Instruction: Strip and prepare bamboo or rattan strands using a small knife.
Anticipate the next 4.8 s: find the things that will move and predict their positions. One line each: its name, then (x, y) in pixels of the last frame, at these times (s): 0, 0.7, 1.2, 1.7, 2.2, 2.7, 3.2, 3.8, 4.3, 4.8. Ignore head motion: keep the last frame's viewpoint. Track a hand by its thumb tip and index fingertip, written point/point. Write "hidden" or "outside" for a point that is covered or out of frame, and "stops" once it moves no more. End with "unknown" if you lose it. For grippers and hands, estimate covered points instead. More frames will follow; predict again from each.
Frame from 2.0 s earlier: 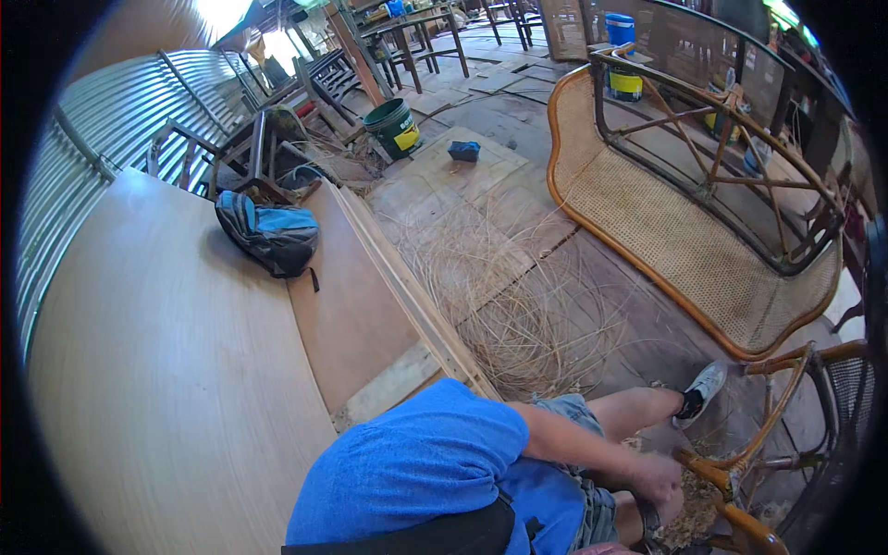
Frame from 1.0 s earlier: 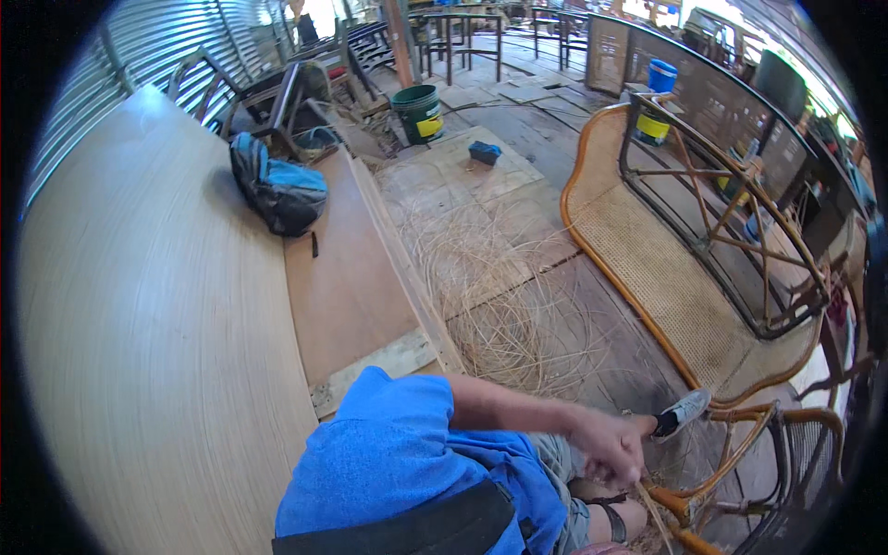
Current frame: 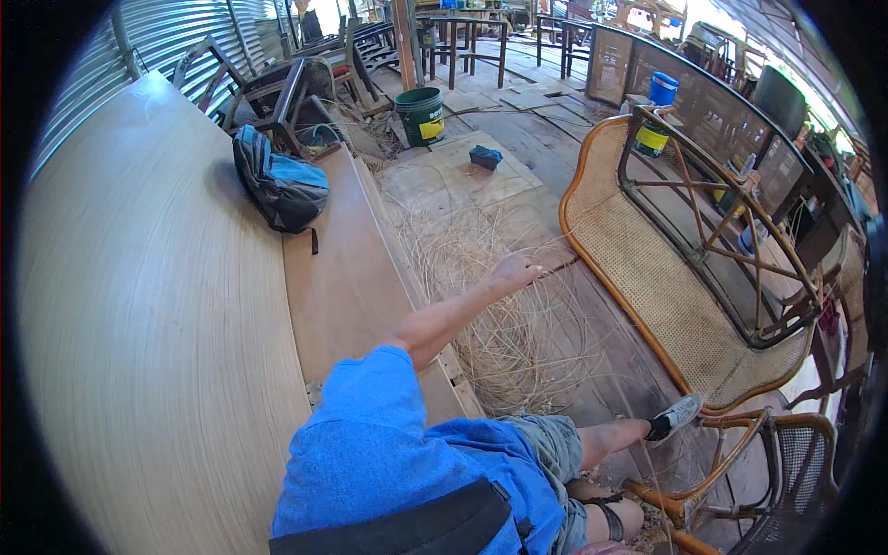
long thin rattan strand: (558, 273) (649, 490) (632, 526) (602, 516) (607, 523) (612, 529) (564, 490) (623, 531) (540, 471) (625, 533)
small dark-handled knife: hidden hidden (610, 517) (607, 529) (605, 540) (601, 553) (603, 533) (604, 536) (605, 525) (600, 533)
left hand: (543, 270)/(536, 272) (612, 488)/(613, 484) (596, 505)/(595, 498) (569, 489)/(560, 478) (563, 501)/(554, 489) (604, 526)/(588, 518) (526, 448)/(509, 437) (609, 524)/(596, 516) (468, 399)/(452, 382) (611, 522)/(599, 508)
right hand: outside outside outside (615, 540)/(605, 534) (582, 536)/(572, 533) (602, 551)/(596, 554) (601, 533)/(595, 542) stops

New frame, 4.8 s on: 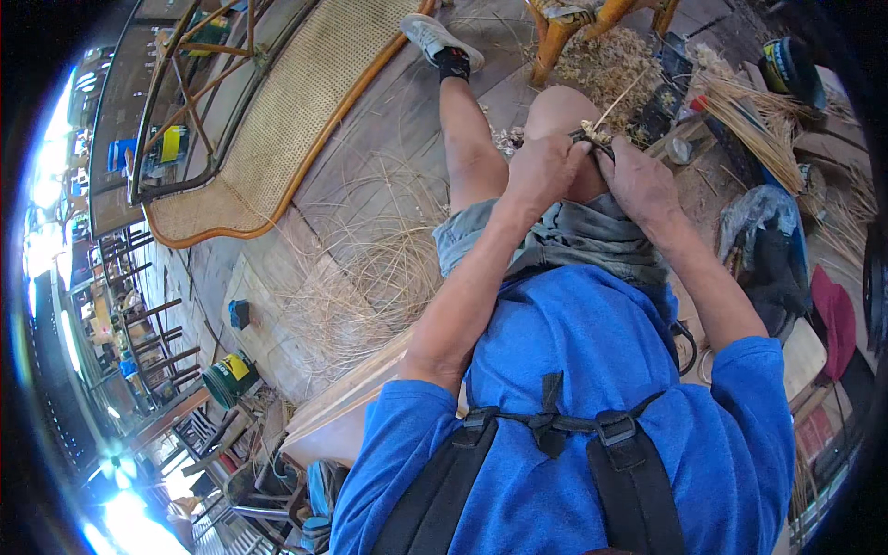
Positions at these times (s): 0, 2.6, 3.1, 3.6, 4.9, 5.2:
long thin rattan strand: (605, 114) (518, 186) (520, 237) (537, 217) (510, 245) (510, 239)
small dark-handled knife: (605, 151) hidden hidden (585, 227) (592, 227) (591, 218)
left hand: (586, 144)/(565, 160) (504, 220)/(504, 218) (504, 268)/(504, 257) (531, 233)/(528, 232) (417, 372)/(422, 374) (381, 374)/(385, 379)

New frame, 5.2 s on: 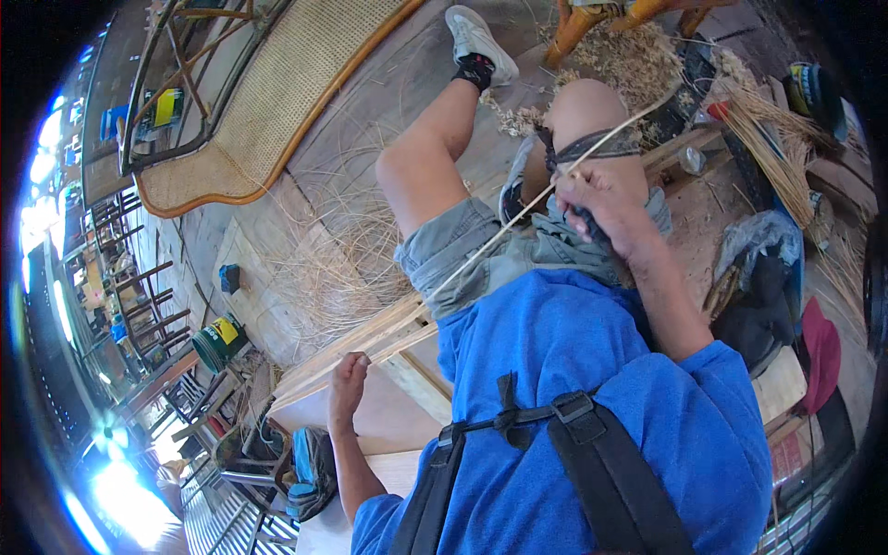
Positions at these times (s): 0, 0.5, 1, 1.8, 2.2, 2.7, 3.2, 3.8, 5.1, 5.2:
long thin rattan strand: (502, 232) (542, 206) (534, 237) (584, 168) (602, 118) (525, 214) (534, 189) (524, 218) (511, 224) (509, 228)
small dark-handled knife: (590, 225) (587, 233) (653, 218) (688, 178) (617, 150) (598, 146) stops
left hand: (365, 356)/(369, 360) (538, 210)/(538, 217) (500, 287)/(500, 279) (562, 207)/(547, 215) (590, 150)/(574, 161) (432, 332)/(419, 347) (493, 201)/(479, 196) (434, 320)/(420, 330) (380, 372)/(370, 383) (393, 328)/(383, 325)
right hand: (561, 183)/(558, 190) (565, 198)/(558, 195) (604, 143)/(593, 148) (683, 132)/(680, 156) (610, 152)/(626, 154) (594, 153)/(612, 151) stops

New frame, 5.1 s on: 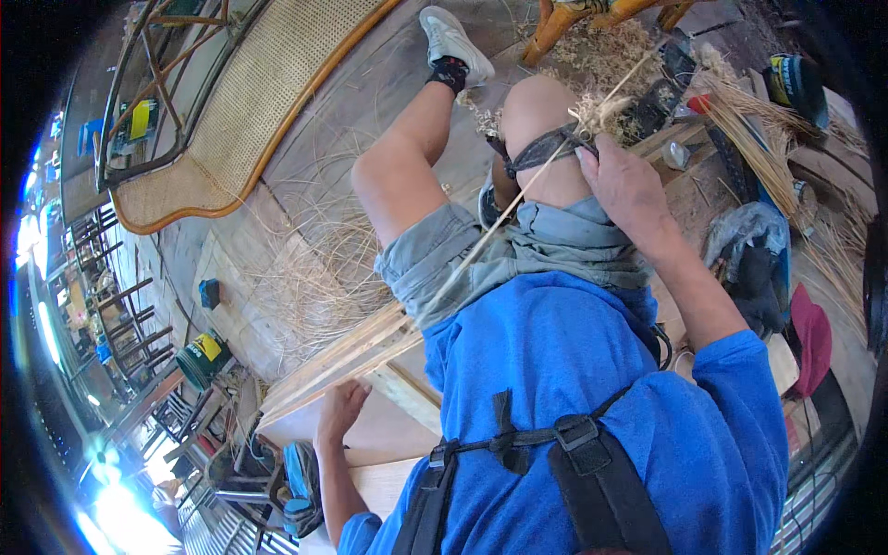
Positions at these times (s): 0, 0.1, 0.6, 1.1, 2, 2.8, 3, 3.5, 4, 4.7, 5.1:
long thin rattan strand: (493, 229) (491, 233) (533, 184) (562, 161) (566, 145) (540, 208) (519, 225) (543, 171) (530, 189) (491, 270) (497, 240)
small dark-handled knife: (588, 147) (589, 146) (600, 144) (591, 153) (588, 148) (588, 261) (609, 225) (625, 220) (556, 255) (568, 268) (588, 267)
left hand: (367, 387)/(358, 399) (377, 342)/(367, 340) (491, 231)/(488, 239) (540, 195)/(536, 196) (559, 166)/(541, 179) (530, 225)/(525, 227) (505, 238)/(503, 238) (500, 215)/(499, 221) (506, 222)/(506, 229) (428, 369)/(433, 372) (443, 313)/(449, 317)
right hand: (583, 154)/(601, 153) (584, 154)/(603, 154) (593, 151)/(611, 150) (589, 161)/(608, 161) (584, 152)/(601, 150) (564, 223)/(547, 213) (593, 172)/(580, 169) (597, 147)/(592, 150) (523, 222)/(518, 219) (523, 233)/(517, 231) (541, 214)/(534, 217)

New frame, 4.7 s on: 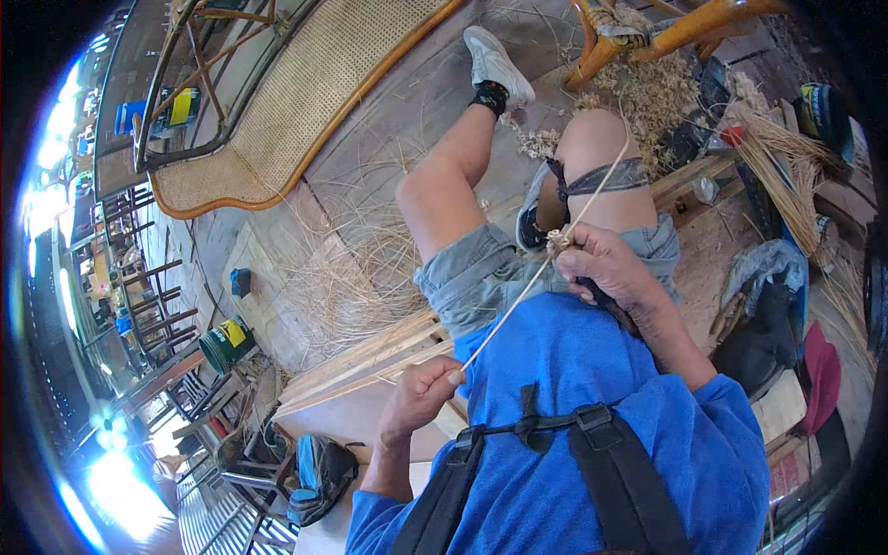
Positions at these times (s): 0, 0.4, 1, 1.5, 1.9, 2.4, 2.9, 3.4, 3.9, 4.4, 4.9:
long thin rattan strand: (527, 289) (535, 261) (539, 287) (560, 244) (539, 282) (545, 270) (610, 183) (617, 167) (560, 227) (576, 210) (610, 159)
small dark-handled knife: (597, 293) (615, 294) (618, 290) (595, 306) (600, 300) (614, 279) (708, 215) (643, 160) (622, 180) (621, 174) (645, 151)
left hand: (459, 374)/(463, 378) (479, 325)/(483, 329) (459, 365)/(462, 368) (537, 273)/(536, 282) (504, 325)/(507, 330) (504, 312)/(509, 307) (581, 214)/(582, 214) (602, 192)/(588, 204) (503, 309)/(486, 318) (538, 263)/(523, 274) (587, 195)/(578, 224)
right hand: (560, 258)/(554, 255) (577, 242)/(570, 243) (591, 241)/(586, 246) (558, 261)/(554, 257) (561, 270)/(553, 265) (592, 232)/(583, 227) (718, 174)/(691, 175) (642, 172)/(651, 175) (619, 186)/(637, 187) (621, 181)/(636, 181) (651, 159)/(657, 161)

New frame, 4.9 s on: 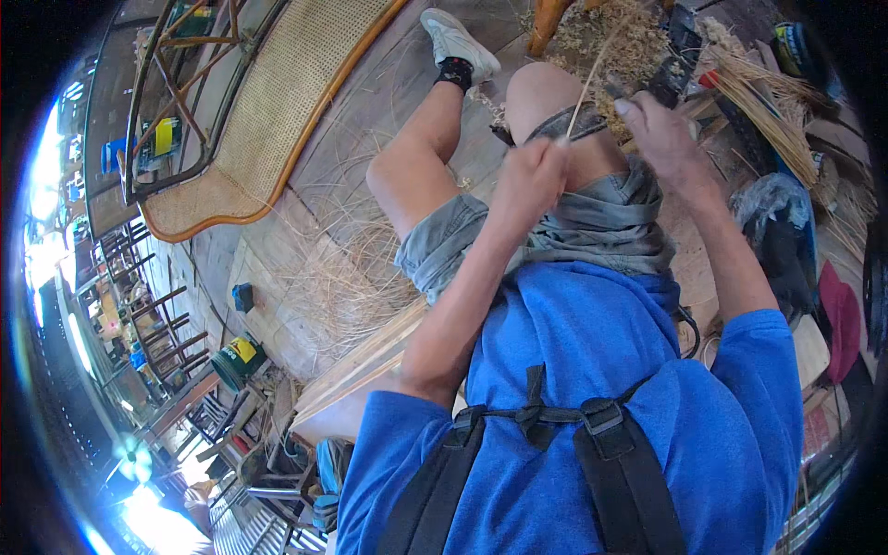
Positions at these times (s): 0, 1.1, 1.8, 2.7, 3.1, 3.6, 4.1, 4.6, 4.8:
long thin rattan strand: (580, 105) (595, 108) (524, 135) (580, 160) (578, 164) (589, 170) (549, 193) (561, 207) (561, 214)
small dark-handled knife: (617, 94) (606, 127) (684, 175) (637, 96) (668, 112) (706, 135) (614, 253) (627, 225) (648, 204)
left hand: (561, 146)/(557, 178) (570, 144)/(548, 157) (511, 181)/(504, 188) (526, 217)/(533, 226) (547, 206)/(555, 208) (543, 211)/(549, 224) (543, 204)/(542, 206) (528, 246)/(535, 263) (497, 283)/(505, 299)
right hand: (624, 100)/(633, 104) (604, 135)/(619, 129) (677, 127)/(663, 140) (620, 111)/(614, 107) (707, 99)/(704, 112) (692, 92)/(670, 95) (569, 212)/(561, 207) (587, 180)/(581, 186) (621, 155)/(617, 163)

